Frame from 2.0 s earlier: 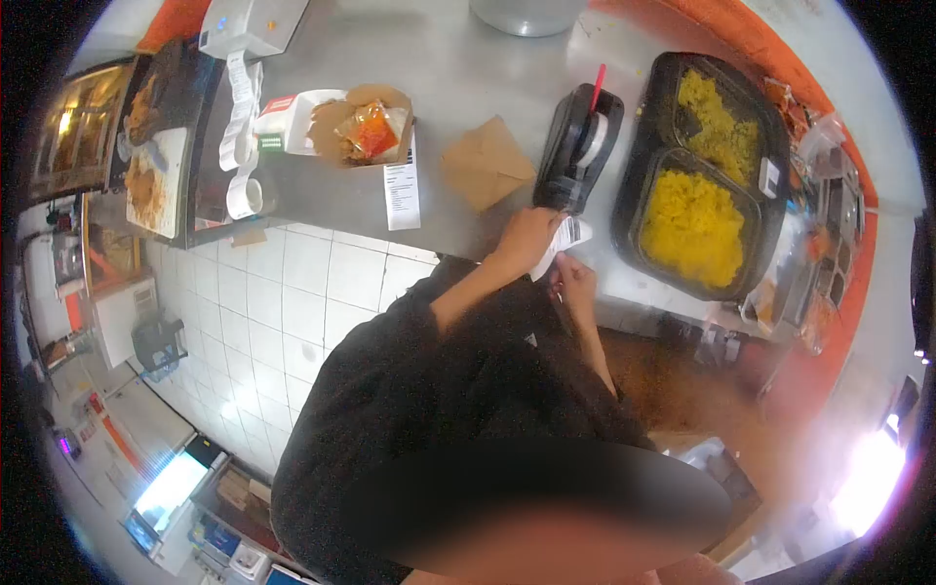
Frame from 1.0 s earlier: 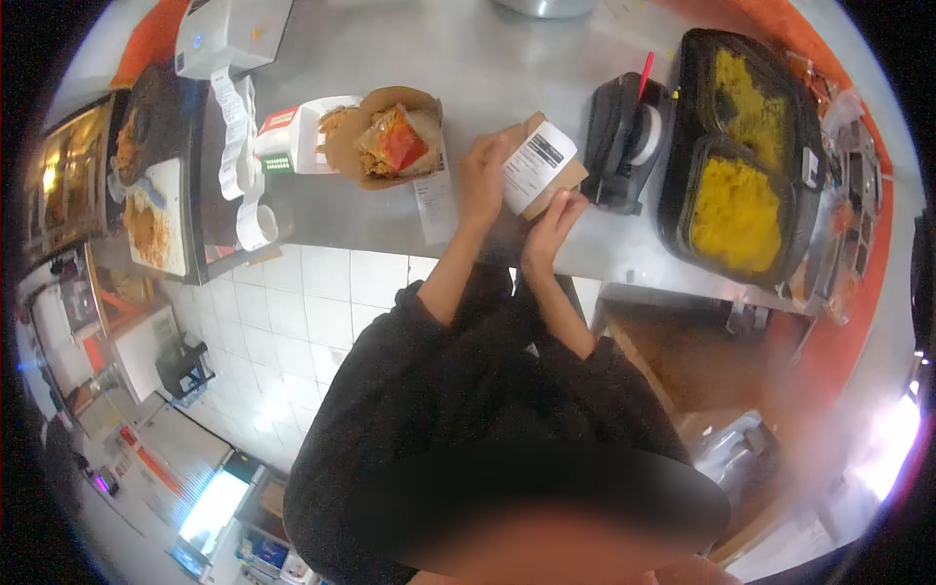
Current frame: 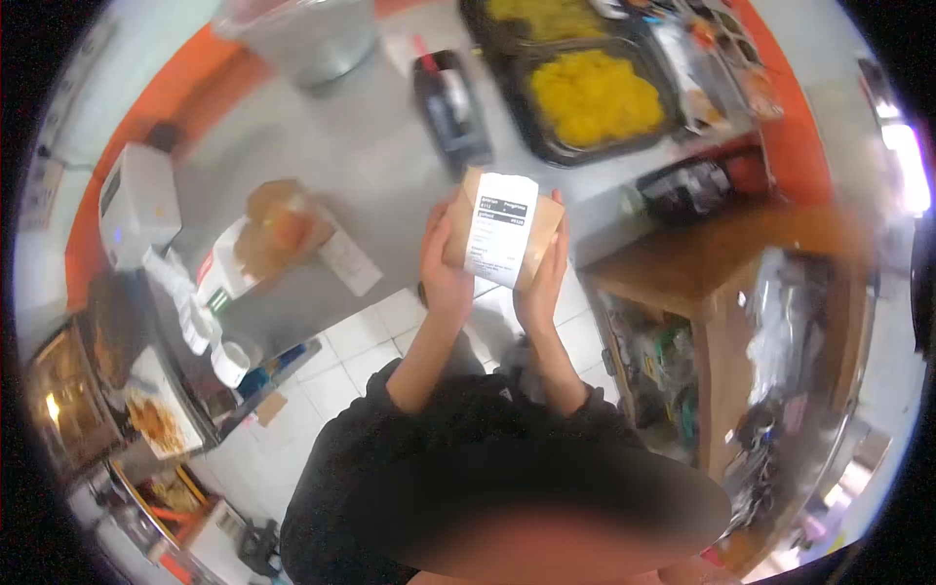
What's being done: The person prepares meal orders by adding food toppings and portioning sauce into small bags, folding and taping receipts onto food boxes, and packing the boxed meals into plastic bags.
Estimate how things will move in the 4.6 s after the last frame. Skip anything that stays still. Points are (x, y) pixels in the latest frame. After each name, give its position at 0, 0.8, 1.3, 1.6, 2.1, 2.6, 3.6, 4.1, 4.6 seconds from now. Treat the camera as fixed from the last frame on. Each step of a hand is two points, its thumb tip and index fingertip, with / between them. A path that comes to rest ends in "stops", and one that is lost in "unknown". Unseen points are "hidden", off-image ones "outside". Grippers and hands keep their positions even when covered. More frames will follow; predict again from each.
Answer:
brown paper food box: (505, 228) (730, 368) hidden hidden hidden hidden hidden hidden hidden
white printed receipt: (500, 228) (745, 378) hidden hidden hidden hidden hidden hidden hidden
brown paper food box: (281, 228) (281, 228) (281, 228) (281, 228) (327, 211) (351, 223) (355, 238) stops
left hand: (445, 220)/(460, 195) (740, 362)/(737, 350) (584, 312)/(584, 296) (331, 312)/(323, 297) (268, 255)/(262, 239) (329, 227)/(307, 218) (337, 248)/(326, 206) stops
right hand: (560, 234)/(557, 200) (752, 387)/(751, 384) (755, 361)/(760, 351) (480, 256)/(483, 227) (338, 178)/(346, 174) (338, 240)/(350, 221) (351, 228)/(353, 212) (339, 235)/(345, 229) (345, 229)/(346, 218)

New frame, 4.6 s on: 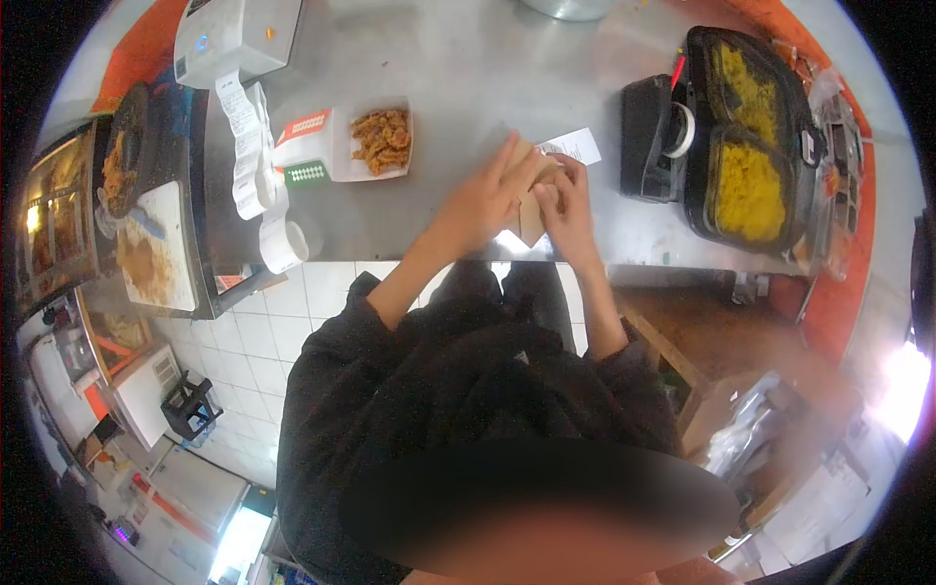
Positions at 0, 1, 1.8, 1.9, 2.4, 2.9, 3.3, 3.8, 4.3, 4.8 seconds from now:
brown paper food box: (526, 190) (545, 165) (545, 165) (545, 165) (545, 165) (545, 165) (545, 165) (545, 165) (535, 161) (437, 213)
white printed receipt: (572, 149) (572, 149) (572, 149) (572, 149) (572, 149) (572, 149) (572, 149) (572, 149) (557, 150) (543, 152)
white and orange fried chicken box: (345, 145) (352, 133) (411, 208) (411, 213) (429, 209) (455, 220) (448, 202) (452, 202) (444, 203) (469, 180)
left hand: (515, 201)/(540, 155) (337, 124)/(288, 134) (372, 223)/(388, 213) (376, 229)/(374, 214) (458, 238)/(436, 179) (462, 255)/(476, 211) (450, 228)/(433, 193) (452, 237)/(427, 195) (461, 264)/(435, 208) (467, 252)/(384, 202)
right hand: (535, 187)/(536, 175) (461, 139)/(471, 115) (453, 199)/(433, 159) (455, 209)/(444, 166) (473, 225)/(468, 207) (684, 186)/(675, 185) (622, 226)/(611, 228) (493, 229)/(472, 182) (547, 167)/(515, 127) (561, 173)/(553, 120)

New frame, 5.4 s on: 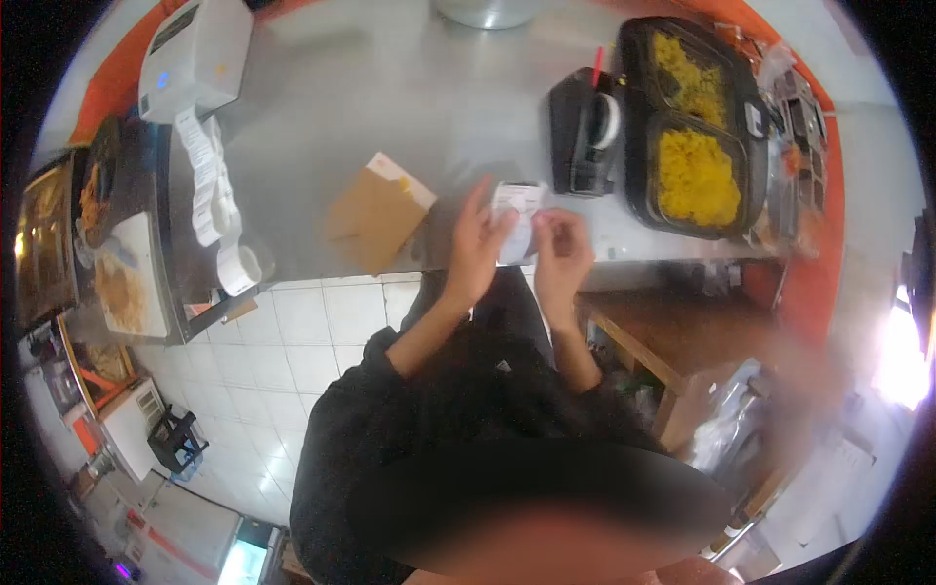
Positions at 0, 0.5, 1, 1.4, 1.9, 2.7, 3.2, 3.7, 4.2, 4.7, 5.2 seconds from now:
brown paper food box: (374, 218) (374, 218) (374, 218) (374, 218) (367, 222) (490, 244) (675, 425) (700, 408) (707, 412) stops
white printed receipt: (516, 219) (563, 257) (590, 223) (570, 233) (356, 237) (491, 266) (678, 432) (705, 415) (711, 420) stops
white and orange fried chicken box: (401, 184) (401, 184) (401, 184) (401, 184) (447, 193) (539, 216) (681, 428) (698, 415) stops
left hand: (510, 222)/(483, 182) (572, 246)/(573, 226) (598, 218)/(588, 222) (568, 218)/(557, 220) (349, 248)/(356, 262) (416, 251)/(434, 212) (686, 417)/(682, 407) (710, 396)/(703, 387) (753, 421)/(754, 400) (704, 464)/(709, 460) (709, 457)/(712, 455)
right hand: (542, 213)/(546, 212) (620, 172)/(612, 183) (594, 256)/(585, 263) (578, 259)/(574, 269) (390, 202)/(361, 173) (564, 273)/(560, 227) (679, 443)/(678, 427) (702, 450)/(708, 450) (712, 458)/(717, 457) (709, 461)/(712, 458) (707, 446)/(713, 445)

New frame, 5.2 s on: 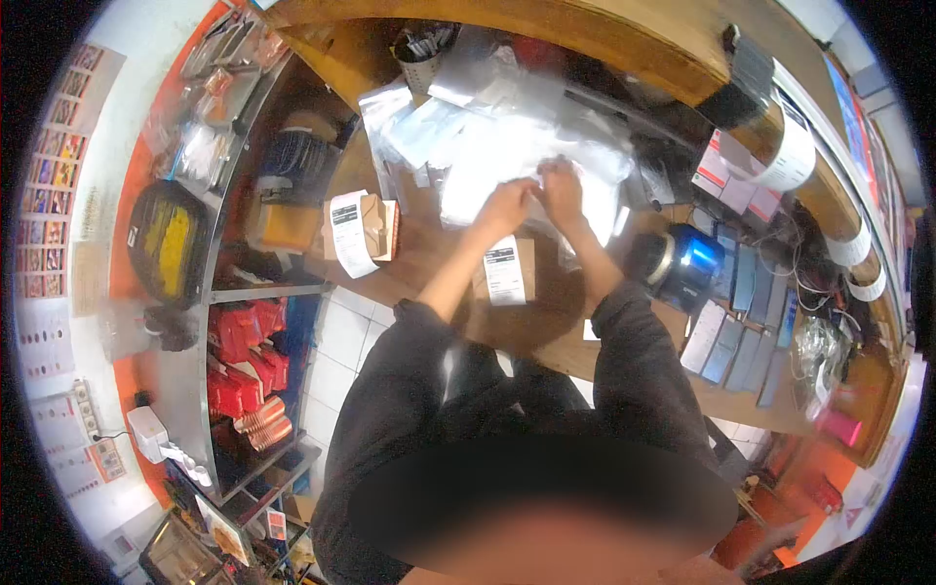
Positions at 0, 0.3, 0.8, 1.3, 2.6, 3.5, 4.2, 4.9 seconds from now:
clear plastic bag: hidden (536, 168) (544, 141) (533, 106) (700, 357) (639, 392) (621, 385) (605, 372)
left hand: (526, 195)/(538, 182) (544, 217)/(544, 196) (538, 216)/(541, 206) (531, 146)/(529, 139) (671, 419)/(681, 375) (624, 413)/(620, 404) (611, 401)/(608, 389) (581, 314)/(587, 327)
right hand: (534, 185)/(540, 169) (540, 169)/(543, 170) (532, 103)/(560, 109) (553, 108)/(554, 138) (723, 363)/(694, 361) (715, 208)/(724, 197) (644, 391)/(627, 375) (562, 358)/(565, 348)

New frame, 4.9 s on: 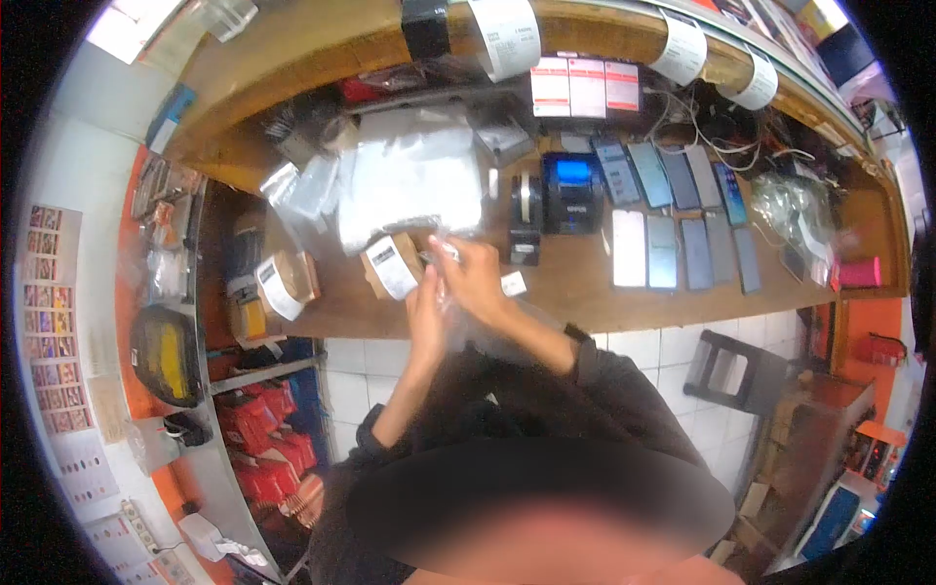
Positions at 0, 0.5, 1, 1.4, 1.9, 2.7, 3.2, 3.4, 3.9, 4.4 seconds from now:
clear plastic bag: (475, 307) (456, 298) (463, 259) (473, 306) (457, 314) (468, 276) (432, 304) (403, 322) (333, 343) (378, 440)
left hand: (421, 264)/(438, 274) (412, 254)/(429, 255) (395, 269)/(425, 279) (436, 331)/(441, 311) (441, 300)/(447, 297) (413, 299)/(390, 284) (356, 325)/(354, 323) (306, 355)/(307, 362) (278, 426)/(272, 414) (315, 440)/(328, 430)
right hand: (421, 307)/(420, 298) (423, 258)/(421, 252) (441, 196)/(449, 202) (417, 235)/(425, 218) (448, 311)/(455, 319) (493, 282)/(498, 269) (478, 301)/(478, 294) (477, 294)/(480, 277) (410, 369)/(405, 356) (425, 409)/(422, 417)

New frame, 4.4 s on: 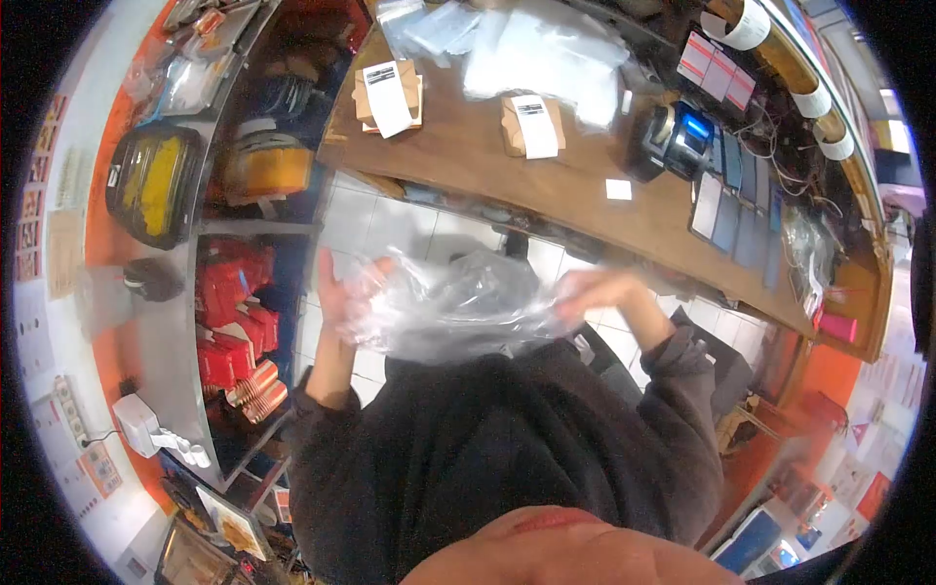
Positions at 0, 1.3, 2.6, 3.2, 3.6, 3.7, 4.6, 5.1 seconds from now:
brown paper food box: (532, 126) (635, 92) hidden hidden hidden hidden (554, 146) (559, 130)
white printed receipt: (535, 126) (648, 97) hidden hidden hidden hidden (552, 144) (559, 130)
clear plastic bag: (456, 307) (529, 161) (565, 156) (548, 144) (548, 144) (548, 144) (547, 153) (551, 160)
left hand: (388, 288)/(402, 280) (471, 172)/(467, 166) (599, 42)/(592, 40) (583, 43)/(580, 42) (596, 44)/(593, 40) (583, 42)/(581, 38) (504, 133)/(495, 119) (519, 142)/(503, 121)
right hand: (566, 268)/(550, 279) (636, 121)/(638, 54) (572, 140)/(565, 100) (597, 43)/(601, 39) (596, 36)/(608, 49) (600, 35)/(608, 49) (503, 175)/(493, 168) (598, 141)/(607, 131)

